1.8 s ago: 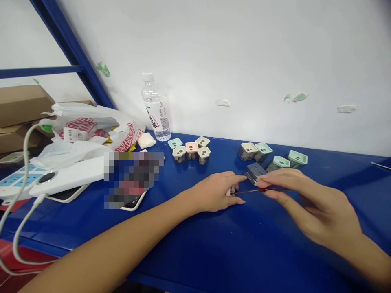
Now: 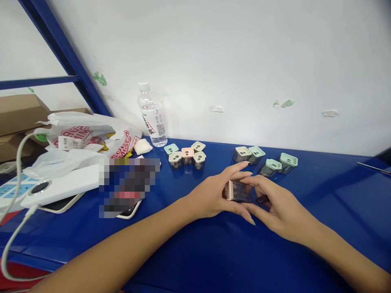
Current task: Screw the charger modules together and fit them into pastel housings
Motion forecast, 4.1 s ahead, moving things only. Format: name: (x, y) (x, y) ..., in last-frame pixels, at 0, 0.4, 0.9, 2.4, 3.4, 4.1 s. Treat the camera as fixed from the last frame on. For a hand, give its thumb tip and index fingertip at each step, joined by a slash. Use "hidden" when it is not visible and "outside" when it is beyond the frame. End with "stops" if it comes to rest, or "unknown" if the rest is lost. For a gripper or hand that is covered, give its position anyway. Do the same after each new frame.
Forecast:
red and purple screwdriver: (263, 199) hidden hidden (274, 193) (271, 192) (254, 213)
pink two-hole module top: (229, 190) (237, 195) hidden (212, 157) stops
smoky rectangular housing: (242, 191) (246, 196) (243, 195) (210, 165) stops
mint hexagonal module top: (273, 164) (273, 164) (273, 164) (250, 189) (244, 191) (244, 186)
smoky hexagonal housing: (267, 171) (267, 171) (267, 171) (232, 199) (217, 182) (219, 180)
clear plastic insert: hidden hidden hidden hidden (228, 210) (235, 206)
left hand: (257, 224)/(250, 163) (267, 217)/(263, 176) (257, 206)/(260, 173) (234, 211)/(234, 188) (223, 194)/(225, 178) (226, 188)/(228, 170)
right hand: (244, 200)/(239, 187) (240, 206)/(235, 197) (244, 198)/(236, 189) (246, 195)/(251, 188) (245, 201)/(243, 186) (236, 212)/(229, 203)

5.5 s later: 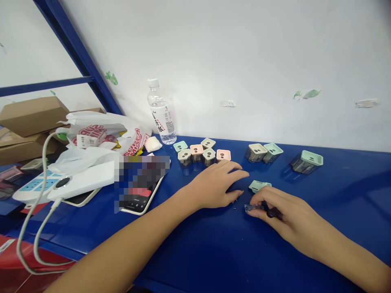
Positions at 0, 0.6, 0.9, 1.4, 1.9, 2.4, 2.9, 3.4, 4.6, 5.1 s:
red and purple screwdriver: (274, 213) (281, 218) (284, 215) (288, 211) (297, 194) (279, 193) (302, 196) (291, 200) (299, 206) (299, 209)
mint hexagonal module top: (259, 186) (259, 186) (259, 186) (258, 186) (258, 185) (256, 182) (252, 185) (255, 183) (251, 182) (252, 185)
clear plastic insert: (251, 208) (252, 213) (252, 210) (258, 204) (268, 199) (258, 194) (271, 196) (264, 198) stops
left hand: (241, 193)/(249, 179) (248, 195)/(270, 192) (247, 199)/(260, 192) (240, 187)/(255, 181) (236, 176)/(251, 167) (249, 195)/(259, 183) (256, 191)/(261, 176) (260, 183)/(261, 180) (260, 186)/(257, 185) (262, 189)/(259, 185)
right hand: (252, 207)/(253, 211) (253, 216)/(257, 224) (256, 216)/(253, 218) (260, 211)/(254, 206) (268, 199)/(269, 202) (255, 191)/(257, 198) (267, 198)/(266, 201) (263, 195)/(269, 202) (260, 202)/(258, 204) (260, 201)/(263, 211)

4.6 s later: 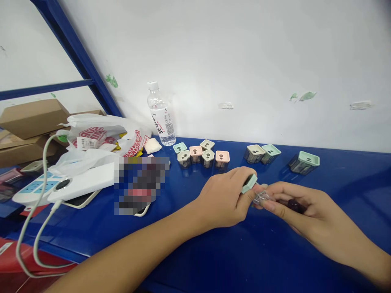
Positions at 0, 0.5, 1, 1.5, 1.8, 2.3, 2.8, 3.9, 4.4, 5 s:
red and purple screwdriver: (296, 206) (295, 208) (299, 212) (298, 207) (303, 204) (293, 209) (293, 208) (258, 198) (250, 202) (252, 206)
mint hexagonal module top: (249, 183) (250, 186) (254, 189) (259, 190) (258, 191) (256, 193) (257, 194) (218, 184) (222, 181) (224, 188)
clear plastic insert: (261, 197) (261, 200) (266, 197) (267, 199) (265, 196) (261, 202) (260, 202) (219, 188) (223, 184) (225, 190)
small metal blade: hidden hidden hidden hidden hidden hidden hidden (233, 200) (233, 204) (236, 210)
left hand: (258, 187)/(255, 185) (260, 190)/(257, 186) (265, 192)/(260, 184) (258, 191)/(264, 169) (263, 214)/(276, 171) (265, 215)/(269, 186) (264, 214)/(266, 189) (229, 204)/(219, 185) (223, 198)/(228, 181) (221, 199)/(229, 188)
right hand: (258, 202)/(256, 204) (258, 202)/(261, 211) (260, 200)/(264, 216) (259, 196)/(270, 220) (263, 200)/(271, 220) (258, 206)/(266, 229) (258, 204)/(268, 232) (250, 198)/(239, 195) (242, 199)/(236, 204) (247, 206)/(242, 214)

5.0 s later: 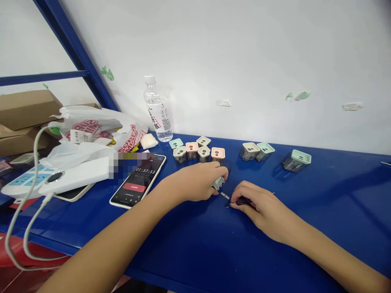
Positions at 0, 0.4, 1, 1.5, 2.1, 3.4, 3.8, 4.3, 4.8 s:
red and purple screwdriver: (244, 201) (257, 195) (272, 190) (269, 191) (269, 191) (263, 190) (276, 183) (282, 179) (283, 174)
mint hexagonal module top: (218, 183) (220, 184) (236, 187) (239, 190) (239, 191) (228, 183) (226, 191) (226, 190) (226, 186)
clear plastic insert: (219, 186) (221, 186) (243, 188) (244, 189) (245, 189) (230, 184) hidden hidden hidden
small metal blade: (229, 205) (237, 195) (248, 189) (246, 191) (245, 191) hidden hidden hidden hidden
tiny screw: hidden (234, 203) hidden hidden hidden (234, 202) (240, 198) (240, 190) (240, 185)
left hand: (215, 194)/(223, 184) (223, 202)/(227, 186) (246, 194)/(247, 184) (246, 195)/(247, 188) (247, 196)/(249, 187) (236, 189)/(239, 181) (236, 203)/(236, 195) (240, 193)/(237, 194) (239, 186)/(239, 188)
right hand: (239, 201)/(234, 208) (246, 193)/(242, 198) (249, 186)/(251, 196) (245, 189)/(252, 200) (242, 191)/(252, 193) (265, 181)/(259, 190) (280, 171)/(271, 180) (290, 167)/(277, 176) (286, 160)/(278, 172)

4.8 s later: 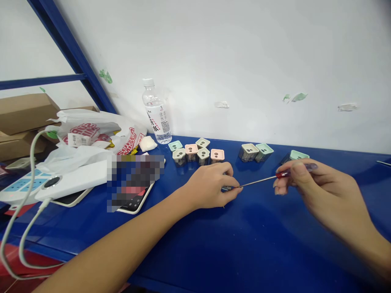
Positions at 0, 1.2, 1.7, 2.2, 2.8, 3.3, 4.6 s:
red and purple screwdriver: (282, 175) (271, 197) (270, 191) (270, 190) (271, 197) hidden (260, 189)
mint hexagonal module top: (226, 188) (233, 196) (233, 195) (234, 193) (234, 190) (233, 188) (214, 182)
left hand: (239, 188)/(239, 189) (239, 204)/(245, 189) (240, 203)/(246, 185) (241, 201)/(246, 183) (244, 200)/(244, 179) (243, 198)/(243, 176) (221, 194)/(225, 193)
right hand: (285, 162)/(278, 173) (276, 198)/(273, 194) (277, 191)/(272, 170) (276, 189)/(270, 164) (281, 203)/(281, 170) unknown

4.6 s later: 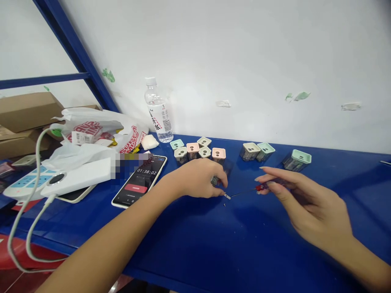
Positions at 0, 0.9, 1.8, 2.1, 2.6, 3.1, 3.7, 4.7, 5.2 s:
red and purple screwdriver: (261, 187) (285, 186) (278, 191) (271, 195) (277, 181) (263, 189) (256, 194) (288, 179) (289, 179)
mint hexagonal module top: (215, 181) (221, 185) (238, 191) (240, 192) (236, 189) (225, 177) (225, 178) (224, 184) (225, 184)
clear plastic insert: hidden hidden (242, 192) (244, 192) (241, 188) (228, 177) (227, 178) (229, 186) (228, 185)
small metal blade: (227, 196) (231, 192) (251, 186) (247, 187) (241, 185) hidden hidden hidden hidden
tiny screw: (224, 205) (224, 205) (224, 205) (224, 205) (224, 205) (224, 205) (225, 204) (244, 189) (245, 188)
left hand: (222, 192)/(226, 191) (228, 195)/(227, 194) (262, 214)/(265, 177) (258, 207)/(264, 170) (257, 202)/(261, 169) (242, 185)/(238, 179) (240, 186)/(235, 183) (247, 197)/(246, 195) (248, 195)/(246, 194)
right hand: (269, 185)/(262, 171) (288, 176)/(275, 166) (255, 186)/(256, 199) (248, 189)/(250, 201) (259, 180)/(255, 184) (269, 185)/(259, 191) (260, 189)/(251, 193) (304, 168)/(284, 175) (296, 171)/(285, 174)

